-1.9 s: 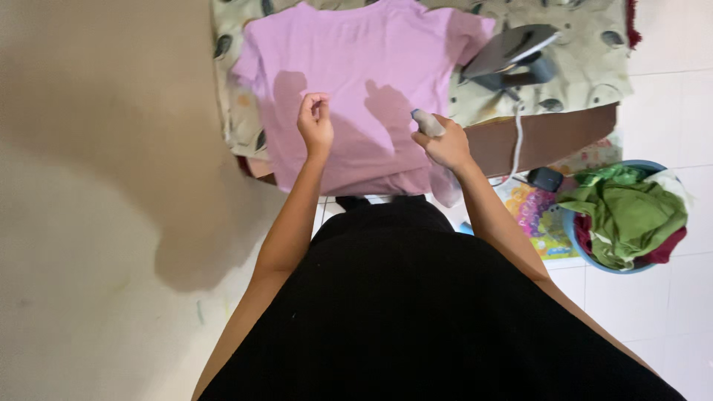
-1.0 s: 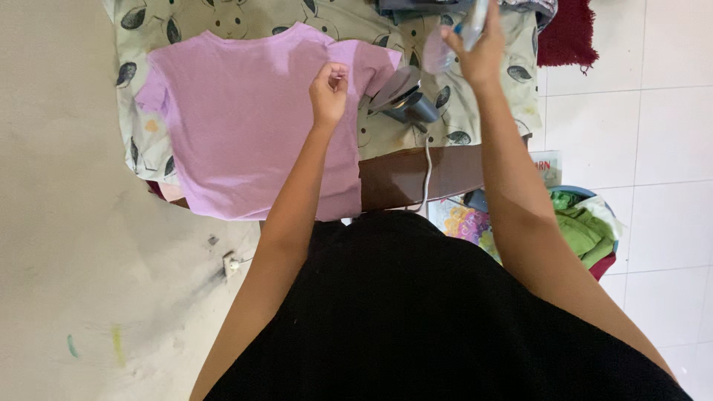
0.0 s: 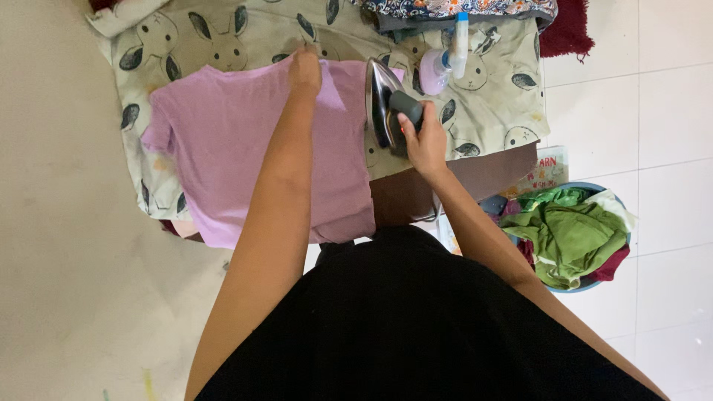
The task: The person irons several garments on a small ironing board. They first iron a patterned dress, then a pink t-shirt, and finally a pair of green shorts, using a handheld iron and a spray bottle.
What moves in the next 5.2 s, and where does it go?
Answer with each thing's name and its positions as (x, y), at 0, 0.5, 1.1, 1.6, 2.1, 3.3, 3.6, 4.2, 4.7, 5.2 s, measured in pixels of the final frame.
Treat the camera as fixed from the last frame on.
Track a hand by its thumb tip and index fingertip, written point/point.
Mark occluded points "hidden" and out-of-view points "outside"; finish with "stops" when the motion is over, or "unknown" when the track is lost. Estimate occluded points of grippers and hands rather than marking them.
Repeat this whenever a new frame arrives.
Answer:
pink t-shirt: (258, 150) (279, 179) stops
clothes iron: (392, 108) (350, 119) (316, 163) (310, 131) (337, 176) (242, 155) (226, 124) (219, 207) (304, 207) (425, 181)
left hand: (313, 60)/(311, 41) (284, 116)/(270, 104) (247, 162)/(226, 146) (253, 169)/(216, 150) (249, 165)/(218, 148) (181, 151)/(167, 147) (181, 154)/(170, 149) (203, 223)/(188, 214) (237, 212)/(227, 203) (234, 183)/(198, 181)
right hand: (402, 116)/(419, 107) (333, 120)/(343, 98) (316, 166)/(319, 146) (315, 109)/(324, 82) (347, 138)/(370, 122) (263, 151)/(264, 130) (230, 104)/(237, 85) (230, 190)/(226, 175) (312, 168)/(328, 156) (426, 141)/(450, 132)

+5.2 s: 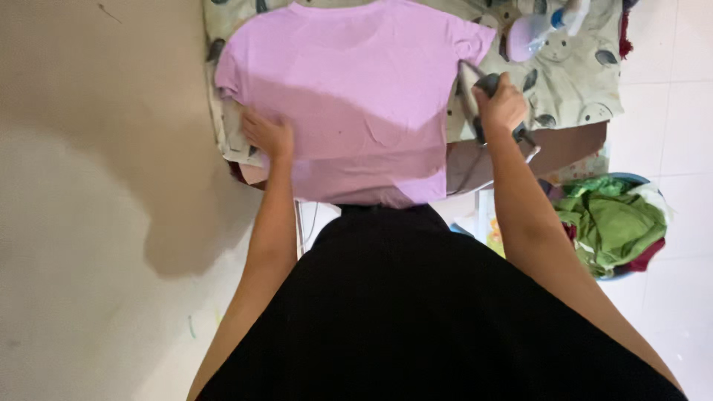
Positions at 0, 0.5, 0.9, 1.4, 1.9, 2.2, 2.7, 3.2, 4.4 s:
pink t-shirt: (351, 102) (358, 90) (357, 64) (353, 39) (355, 39) (360, 45) (357, 32) stops
clothes iron: (488, 100) (503, 77) (503, 77) (503, 77) (503, 77) (503, 77) (507, 60) (419, 26) outside
left hand: (280, 114)/(246, 107) (287, 81)/(277, 77) (250, 5)/(246, 4) (280, 70)/(254, 67) (283, 74)/(278, 77) (289, 108)/(272, 106) (361, 87)/(346, 65) (339, 74)/(296, 39) (299, 78)/(262, 62)
right hand: (475, 88)/(500, 80) (432, 75)/(437, 73) outside (438, 63)/(449, 54) (443, 75)/(451, 78) (454, 81)/(466, 84) (495, 62)/(514, 54) (391, 53)/(407, 40) outside

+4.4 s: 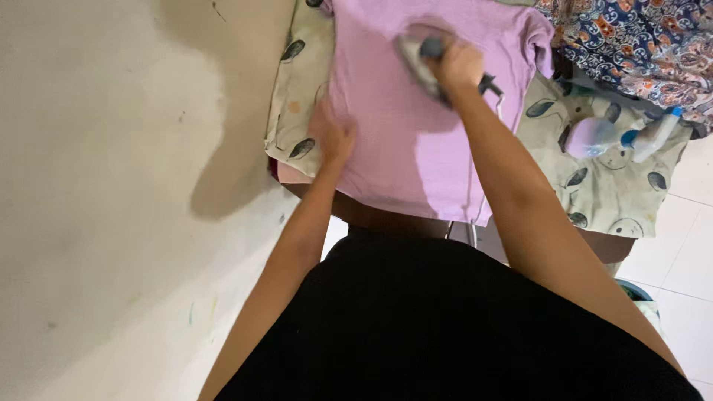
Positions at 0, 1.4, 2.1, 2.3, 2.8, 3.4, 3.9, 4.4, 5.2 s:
pink t-shirt: (418, 106) (418, 106) (442, 86) (441, 83) (464, 77) stops
clothes iron: (440, 67) (538, 143) (577, 139) (577, 139) (577, 139) (515, 129) (524, 99) (517, 120) (471, 97)
left hand: (352, 122)/(321, 98) (400, 141)/(393, 111) (354, 70)/(340, 58) (354, 51)/(348, 55) (395, 57)/(384, 38) (394, 125)/(374, 98) (412, 149)/(380, 97) (398, 129)/(364, 98) (394, 147)/(354, 117)
right hand: (423, 60)/(444, 49) (518, 127)/(540, 134) (517, 98)/(534, 84) (521, 89)/(538, 81) (539, 84)/(559, 69) (501, 125)/(519, 127) (505, 85)/(526, 90) (500, 111)/(513, 117) (455, 85)/(470, 82)

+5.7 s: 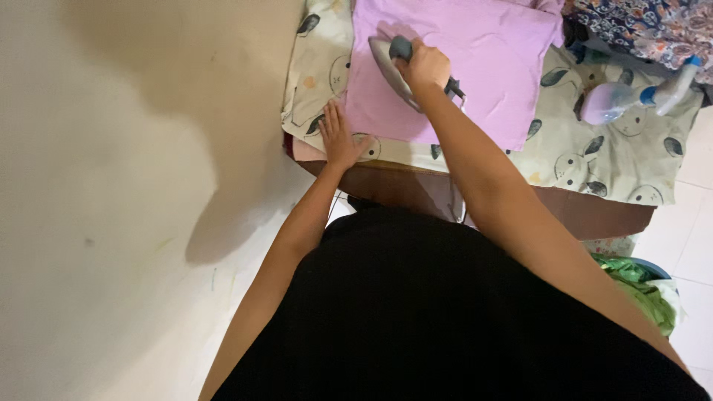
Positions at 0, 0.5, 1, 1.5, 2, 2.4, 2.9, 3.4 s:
pink t-shirt: (455, 67) (455, 67) (422, 72) (452, 66) (458, 85) (464, 124) (439, 141) (439, 163)
clothes iron: (410, 69) (405, 122) (509, 132) (555, 100) (558, 121) (570, 153) stops
left hand: (370, 135)/(336, 103) (331, 120)/(325, 113) (335, 111)/(322, 115) (384, 91)/(395, 89) (406, 119)/(412, 120) (470, 209)/(471, 185) (404, 183)/(386, 154) (343, 116)/(337, 106)
right hand: (397, 60)/(414, 57) (405, 120)/(417, 109) (503, 120)/(526, 132) (552, 110)/(567, 108) (540, 130)/(547, 131) (434, 166)/(458, 132) (437, 162)/(422, 157) (494, 200)/(504, 161)

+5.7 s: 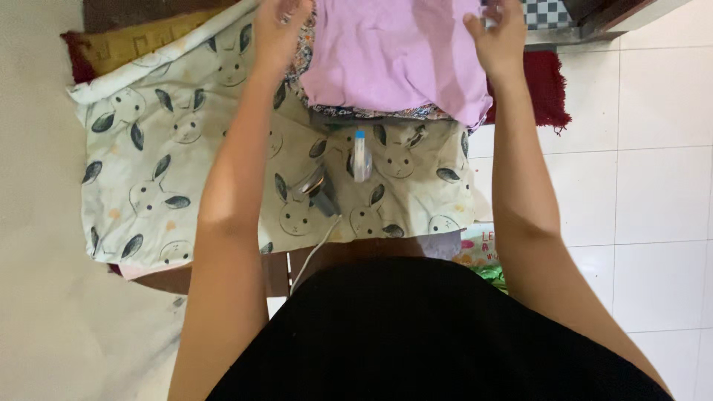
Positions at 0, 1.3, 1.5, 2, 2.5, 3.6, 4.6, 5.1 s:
green shorts: (535, 355) (535, 355) (535, 355) (535, 355) (535, 355) (528, 312) outside outside
left hand: (309, 11)/(304, 5) (333, 270)/(327, 267) (338, 270)/(334, 270) (370, 292)/(366, 287) (471, 310)/(469, 304) (497, 301)/(486, 293) (377, 365)/(369, 343) (285, 372)/(288, 336)
right hand: (471, 16)/outside (342, 267)/(345, 261) (337, 268)/(345, 258) (376, 288)/(381, 275) (483, 308)/(490, 301) (519, 306)/(519, 312) outside/(445, 391) outside

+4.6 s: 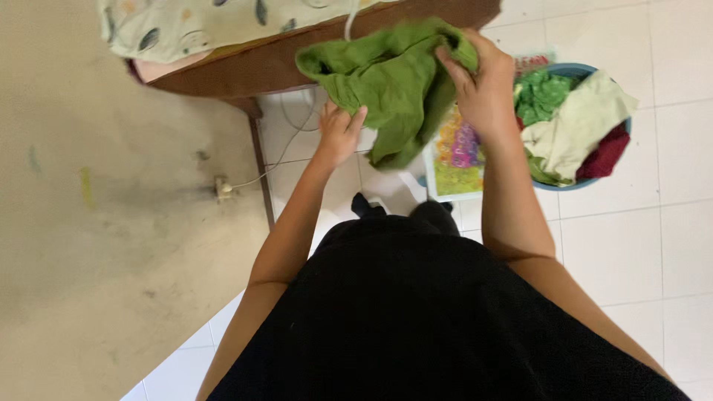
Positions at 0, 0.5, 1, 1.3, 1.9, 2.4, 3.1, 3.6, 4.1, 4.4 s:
green shorts: (390, 87) (288, 92) (211, 22) outside outside outside stops
left hand: (370, 108)/(362, 94) (265, 86)/(270, 65) outside/(62, 10) outside outside outside outside outside outside outside
right hand: (441, 53)/(447, 40) (320, 10)/outside outside outside outside outside outside outside outside outside

